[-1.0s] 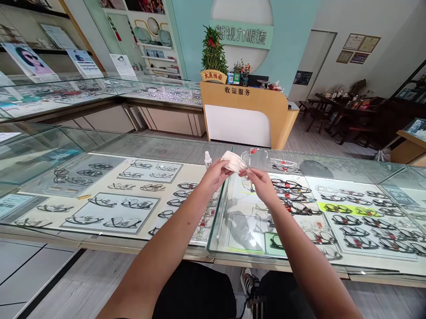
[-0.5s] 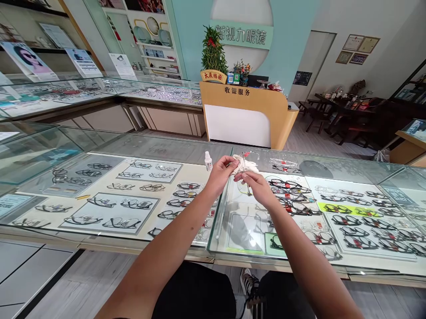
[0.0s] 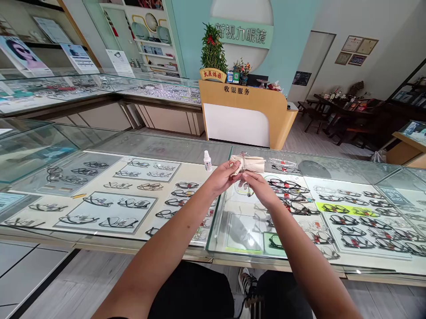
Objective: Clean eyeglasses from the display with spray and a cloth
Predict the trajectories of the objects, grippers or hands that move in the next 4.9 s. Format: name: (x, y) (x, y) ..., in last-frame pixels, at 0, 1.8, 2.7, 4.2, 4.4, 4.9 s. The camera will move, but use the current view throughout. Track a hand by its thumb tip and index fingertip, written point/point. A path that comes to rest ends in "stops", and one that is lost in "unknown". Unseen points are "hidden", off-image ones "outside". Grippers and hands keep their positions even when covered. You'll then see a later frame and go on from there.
cream cleaning cloth: (248, 165) (241, 166) (243, 164) (252, 182) stops
clear-framed eyeglasses with red tag: (244, 171) (240, 175) (243, 174) (254, 165) stops
left hand: (240, 162)/(238, 166) (235, 156)/(236, 165) (235, 154)/(239, 161) (252, 170)/(251, 176) (251, 174)/(253, 176) (250, 170)/(252, 175)
right hand: (242, 174)/(235, 180) (240, 176)/(232, 183) (246, 172)/(238, 181) (254, 166)/(243, 169) (257, 164)/(247, 166) (255, 166)/(244, 168)

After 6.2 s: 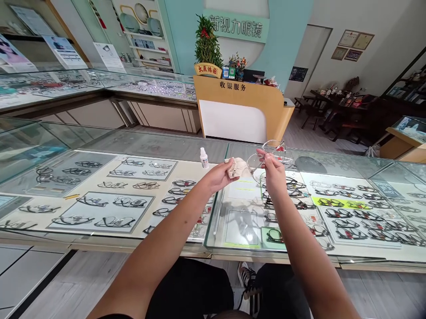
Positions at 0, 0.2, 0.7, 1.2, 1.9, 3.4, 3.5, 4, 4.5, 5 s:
cream cleaning cloth: (236, 167) (239, 164) (245, 159) (250, 157) (243, 161) (237, 168) stops
clear-framed eyeglasses with red tag: (262, 156) (261, 155) (259, 159) (260, 170) (250, 167) (241, 170) (242, 170) (242, 171) stops
left hand: (236, 158)/(239, 162) (237, 161)/(238, 160) (243, 168)/(247, 155) (240, 175)/(256, 161) (239, 166)/(242, 158) (238, 161)/(237, 162) (238, 161)/(237, 161) (236, 163)/(237, 160) (238, 160)/(237, 163) (240, 169)/(239, 169)
right hand: (265, 155)/(254, 156) (264, 155)/(254, 153) (265, 154)/(256, 157) (260, 153)/(257, 161) (256, 159)/(254, 167) (245, 172)/(244, 175) (246, 172)/(244, 175) (245, 172)/(247, 176) (243, 172)/(242, 177) (243, 172)/(242, 178)

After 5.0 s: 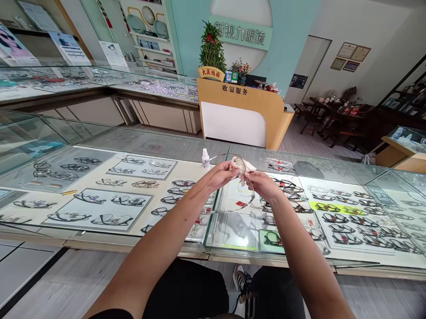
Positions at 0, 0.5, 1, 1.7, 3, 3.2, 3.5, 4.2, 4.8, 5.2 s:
cream cleaning cloth: (242, 167) (240, 167) (238, 166) (253, 188) (238, 185) stops
clear-framed eyeglasses with red tag: (243, 175) (239, 175) (246, 168) (248, 164) (263, 159) (259, 161) (259, 159) (259, 163) (302, 148) hidden
left hand: (242, 171)/(241, 170) (242, 162)/(239, 168) (233, 154)/(237, 160) (252, 175)/(248, 179) (251, 178)/(251, 166) (251, 175)/(249, 165) (248, 172)/(246, 165) (245, 173)/(243, 167) (240, 123)/(244, 116) unknown
right hand: (244, 173)/(243, 180) (241, 175)/(236, 180) (251, 167)/(246, 170) (252, 165)/(246, 165) (270, 156)/(262, 156) (266, 157)/(259, 158) (262, 159)/(258, 161) (286, 153)/(274, 151) (396, 147)/(342, 135) unknown

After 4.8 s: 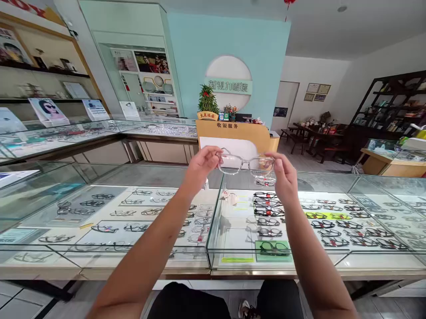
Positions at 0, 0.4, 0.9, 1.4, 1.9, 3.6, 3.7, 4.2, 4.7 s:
clear-framed eyeglasses with red tag: (246, 165) (272, 100) (307, 58) (326, 77) (333, 91) (285, 130) (280, 134) (244, 174) (237, 182)
left hand: (217, 159)/(222, 154) (171, 48)/(204, 61) unknown
right hand: (277, 160)/(265, 157) (408, 82)/(327, 95) unknown

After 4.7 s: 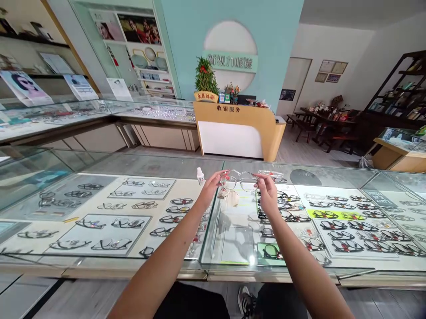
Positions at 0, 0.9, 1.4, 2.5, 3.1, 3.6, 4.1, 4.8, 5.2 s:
clear-framed eyeglasses with red tag: (238, 181) (241, 183) (236, 185) (234, 189) (237, 183) (242, 165) (270, 177) stops
left hand: (221, 175)/(228, 172) (221, 176)/(231, 175) (219, 174)/(228, 181) (226, 179)/(227, 182) (239, 185)/(237, 190) (247, 166)/(244, 166) (272, 181)/(271, 180) (274, 179)/(274, 177) (274, 177)/(273, 177)
right hand: (261, 180)/(256, 177) (259, 178)/(251, 183) (252, 181)/(249, 185) (240, 193)/(240, 192) (238, 191)/(240, 183) (230, 201)/(236, 209) (219, 212)/(226, 210) (218, 214)/(221, 208) (225, 209)/(225, 206)

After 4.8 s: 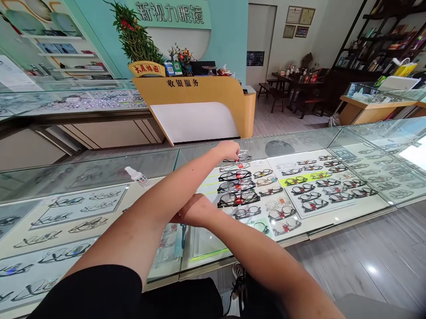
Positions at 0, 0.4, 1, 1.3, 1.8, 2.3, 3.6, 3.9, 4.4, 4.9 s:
black-framed eyeglasses: (234, 164) (233, 159) (162, 167) (162, 184) (171, 190) (161, 184) (158, 182) (158, 183) (167, 181) (176, 179)
left hand: (236, 161)/(237, 158) (236, 158)/(236, 158) (170, 166)/(171, 165) (170, 182)/(174, 180) (182, 188)/(186, 186) (167, 182)/(172, 179) (170, 183)/(173, 182) (172, 184)/(174, 182) (175, 189)/(180, 187) (161, 183)/(169, 179)
right hand: (163, 221)/(170, 211) (173, 213)/(175, 208) (189, 189)/(185, 185) (180, 185)/(184, 184) (181, 184)/(188, 183) (192, 178)/(198, 180) (188, 187)/(193, 162) (188, 187)/(191, 163) (177, 196)/(175, 183) (183, 190)/(184, 184)

